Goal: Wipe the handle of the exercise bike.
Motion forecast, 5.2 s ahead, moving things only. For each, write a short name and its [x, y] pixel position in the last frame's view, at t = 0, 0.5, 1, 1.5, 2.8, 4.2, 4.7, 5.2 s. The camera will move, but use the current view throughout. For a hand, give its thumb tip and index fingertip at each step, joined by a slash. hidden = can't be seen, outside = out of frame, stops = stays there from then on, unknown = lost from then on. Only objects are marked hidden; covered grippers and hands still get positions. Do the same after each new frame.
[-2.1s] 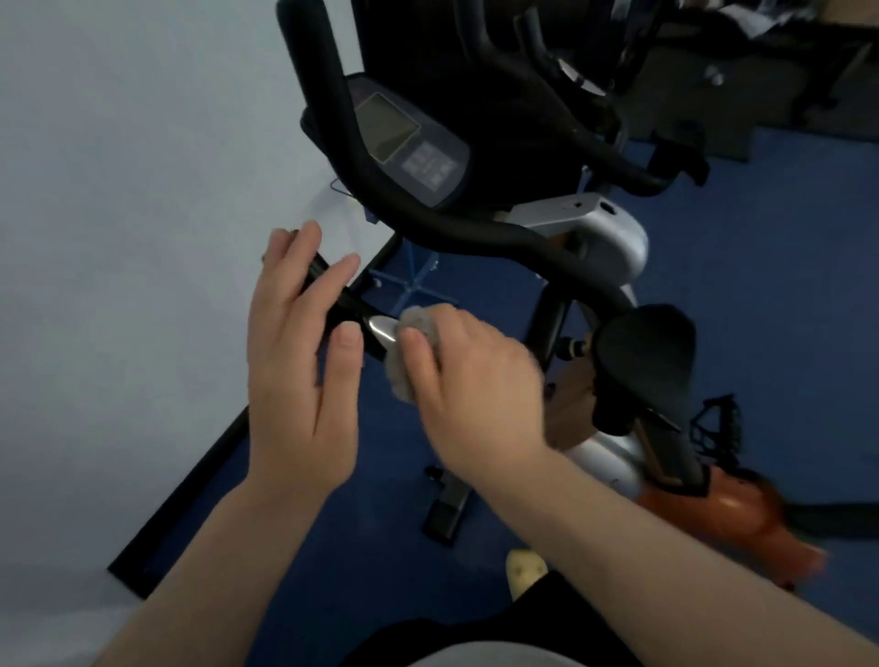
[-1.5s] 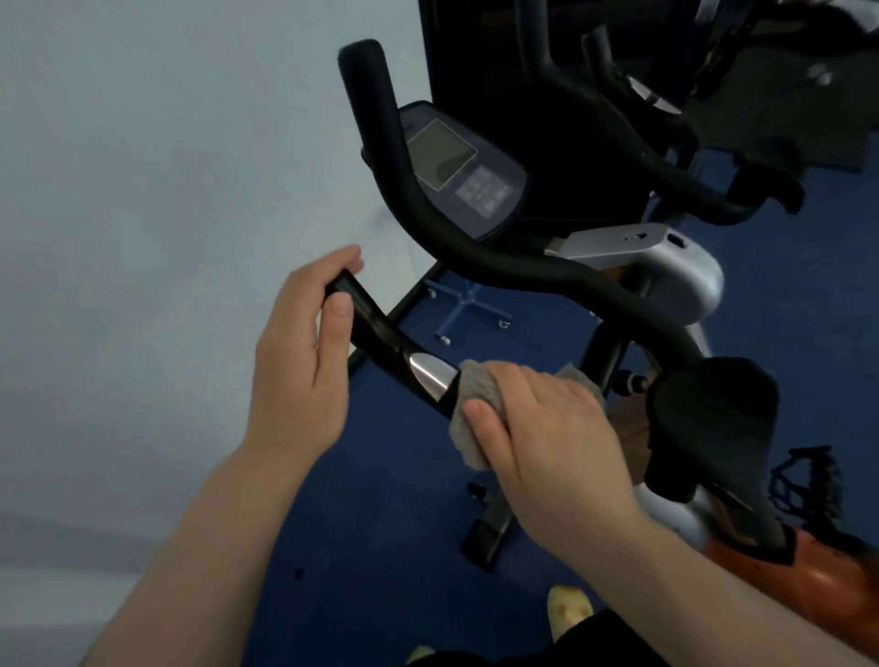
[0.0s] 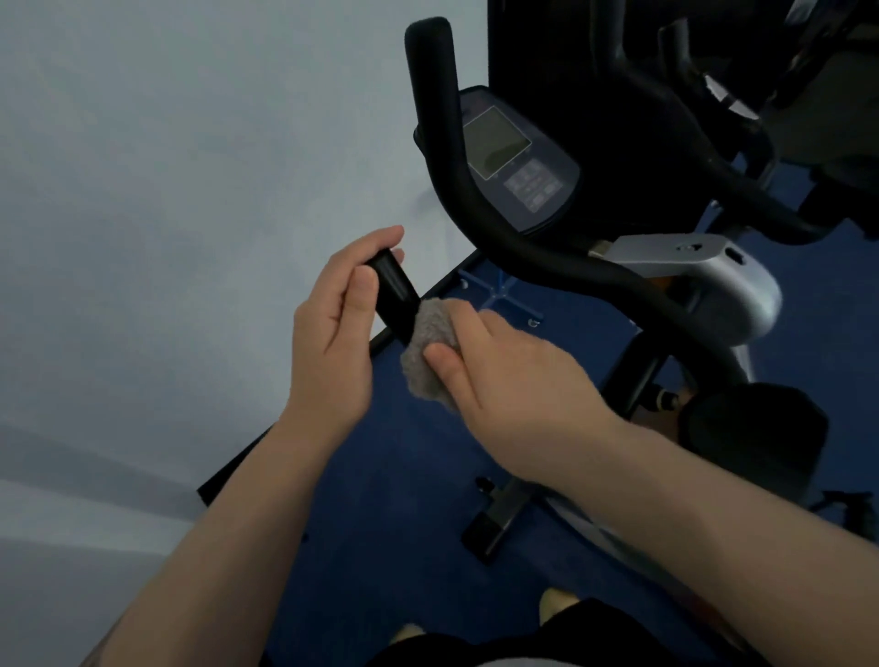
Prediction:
grey cleaning cloth: [431, 351] [561, 424] [566, 444] [575, 436] [560, 439] [696, 289] [637, 289] [639, 291]
left hand: [360, 265]/[393, 235] [421, 313]/[403, 251] [458, 349]/[471, 342] [458, 352]/[471, 345] [449, 354]/[446, 309] [568, 324]/[563, 321] [617, 332]/[585, 371] [647, 349]/[590, 384]
right hand: [419, 342]/[424, 304] [537, 428]/[544, 423] [550, 474]/[559, 442] [562, 448]/[565, 428] [544, 458]/[533, 427] [694, 305]/[639, 290] [639, 280]/[608, 290] [649, 274]/[614, 285]

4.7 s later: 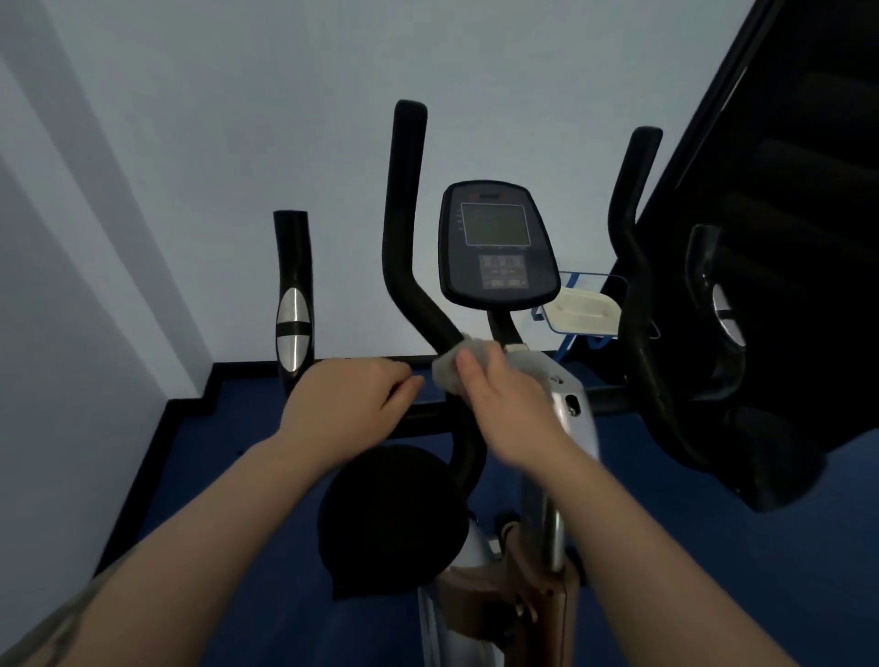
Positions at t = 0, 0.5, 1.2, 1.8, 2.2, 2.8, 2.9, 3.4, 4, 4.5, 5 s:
grey cleaning cloth: [470, 367] [463, 365] [529, 377] [512, 358] [515, 362] [532, 371] [554, 428] [527, 376] [551, 407] [518, 366] [511, 357]
left hand: [420, 377]/[394, 398] [421, 399]/[391, 411] [400, 408]/[376, 418] [408, 398]/[376, 420] [417, 391]/[381, 419] [420, 395]/[382, 417] [411, 398]/[376, 419] [417, 395]/[380, 415] [410, 402]/[378, 413] [420, 395]/[384, 408] [401, 404]/[372, 417]
right hand: [460, 352]/[460, 359] [461, 348]/[462, 356] [525, 370]/[532, 369] [510, 339]/[515, 351] [522, 349]/[522, 362] [538, 370]/[531, 364] [554, 441]/[565, 398] [533, 388]/[537, 371] [548, 425]/[564, 391] [522, 362]/[531, 359] [516, 347]/[512, 354]

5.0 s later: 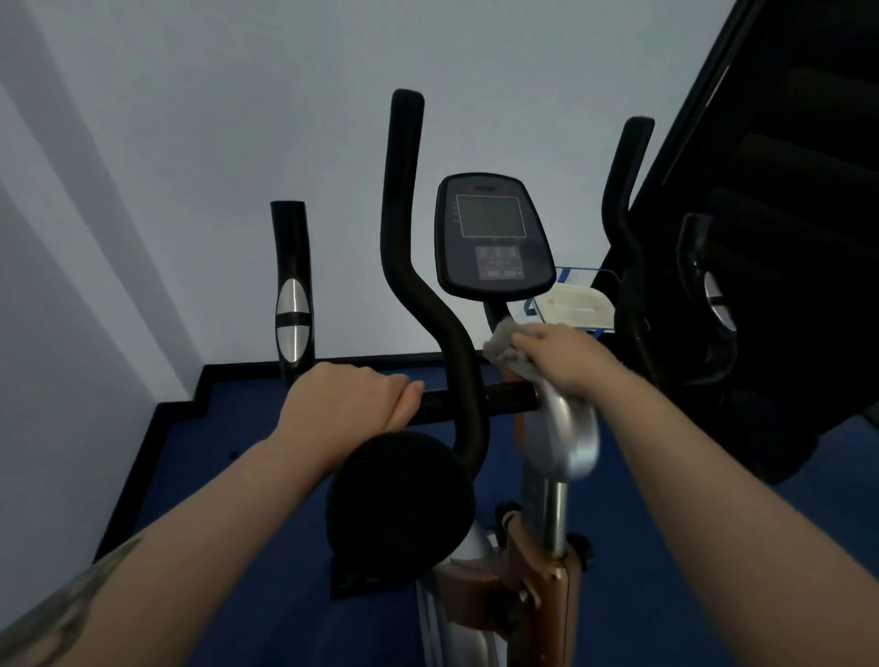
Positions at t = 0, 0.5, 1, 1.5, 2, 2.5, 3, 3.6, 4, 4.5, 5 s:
grey cleaning cloth: [510, 347] [498, 338] [506, 350] [526, 353] [521, 351] [529, 354] [512, 353] [520, 360] [522, 363] [525, 367] [532, 366]
left hand: [401, 394]/[374, 407] [418, 383]/[380, 412] [416, 382]/[381, 402] [410, 392]/[377, 408] [382, 414]/[372, 412] [417, 384]/[387, 397] [418, 382]/[384, 402] [410, 383]/[376, 410] [413, 382]/[375, 409] [419, 384]/[385, 397] [401, 399]/[374, 415]
right hand: [514, 336]/[510, 344] [499, 338]/[498, 323] [508, 342]/[498, 348] [536, 337]/[527, 348] [530, 345]/[532, 369] [546, 344]/[548, 355] [523, 338]/[525, 358] [525, 362]/[528, 358] [529, 370]/[535, 362] [532, 376]/[538, 365] [541, 380]/[547, 360]

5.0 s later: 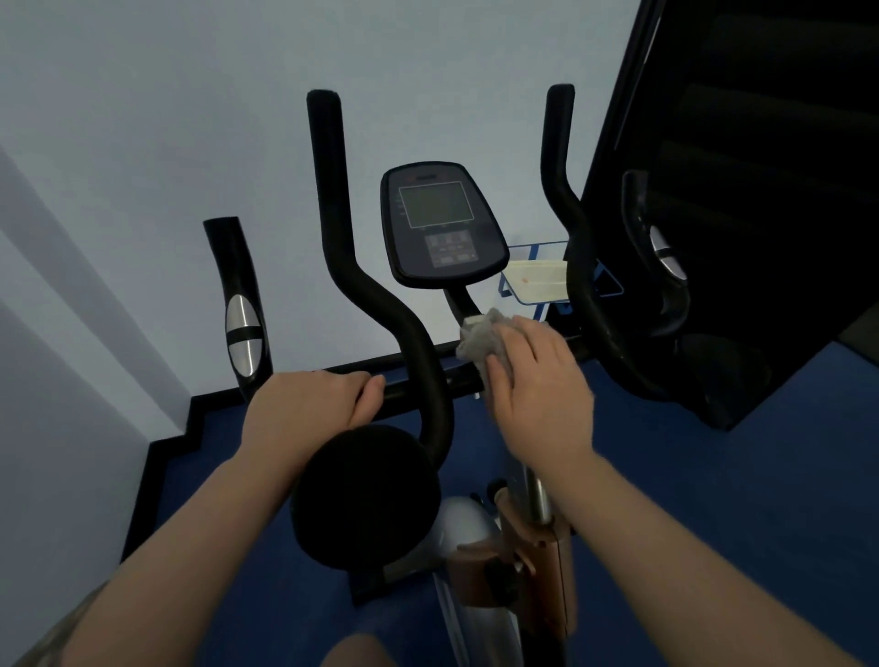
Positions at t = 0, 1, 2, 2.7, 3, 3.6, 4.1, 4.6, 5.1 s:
grey cleaning cloth: [490, 342] [472, 347] [500, 335] [476, 342] [468, 335] [501, 358] [481, 342] [486, 350] [466, 364]
left hand: [368, 396]/[342, 415] [380, 375]/[350, 398] [380, 376]/[351, 398] [380, 375]/[344, 407] [381, 376]/[348, 406] [380, 376]/[349, 401] [370, 361]/[343, 391] [353, 385]/[330, 414] [355, 373]/[330, 415]
right hand: [499, 354]/[505, 334] [469, 335]/[473, 349] [531, 312]/[526, 326] [485, 346]/[493, 344] [477, 322]/[477, 335] [505, 372]/[507, 342] [455, 344]/[461, 367] [462, 356]/[468, 370] [458, 369]/[440, 380]

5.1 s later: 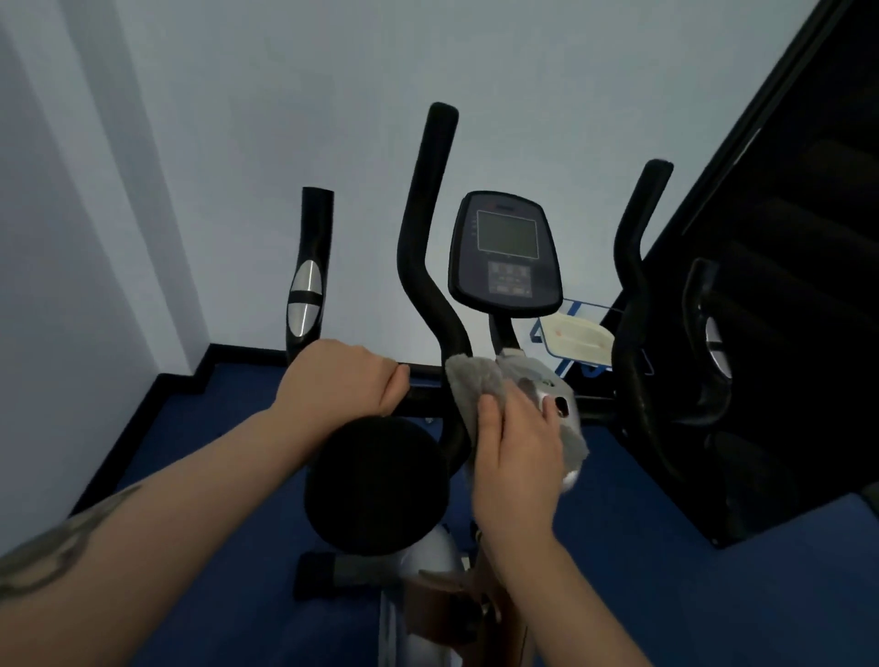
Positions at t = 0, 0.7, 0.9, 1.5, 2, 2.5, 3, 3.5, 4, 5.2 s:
grey cleaning cloth: [501, 389] [467, 313] [449, 359] [457, 334] [440, 334] [410, 371] [398, 365] [362, 368] [306, 334] [311, 225]
left hand: [392, 365]/[357, 396] [396, 361]/[354, 394] [395, 358]/[356, 393] [400, 359]/[378, 384] [323, 290]/[358, 291] [321, 290]/[360, 299] [315, 304]/[342, 322] [310, 304]/[350, 312] [303, 209]/[331, 183] [294, 205]/[327, 182]
right hand: [493, 391]/[471, 397] [467, 320]/[480, 284] [464, 386]/[460, 338] [474, 343]/[462, 307] [447, 341]/[437, 308] [388, 367]/[397, 357] [398, 351]/[414, 349] [366, 349]/[387, 350] [327, 292]/[326, 293] [322, 189]/[333, 177]

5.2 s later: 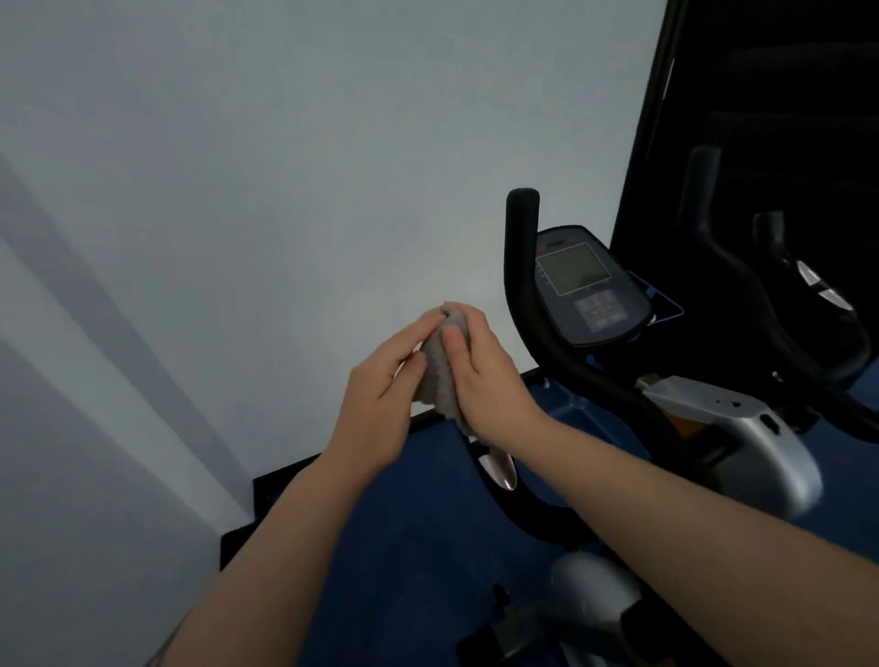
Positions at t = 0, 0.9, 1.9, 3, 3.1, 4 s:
grey cleaning cloth: [442, 364] [536, 509] [707, 376] [581, 378] [585, 384] [528, 284]
left hand: [420, 353]/[442, 316] [491, 385]/[445, 331] [533, 417]/[533, 359] [514, 347]/[534, 294] [494, 263]/[520, 215] [520, 204]/[548, 177]
right hand: [444, 326]/[435, 306] [507, 487]/[500, 459] [683, 325]/[655, 320] [573, 356]/[558, 343] [578, 359]/[562, 352] [527, 277]/[527, 265]

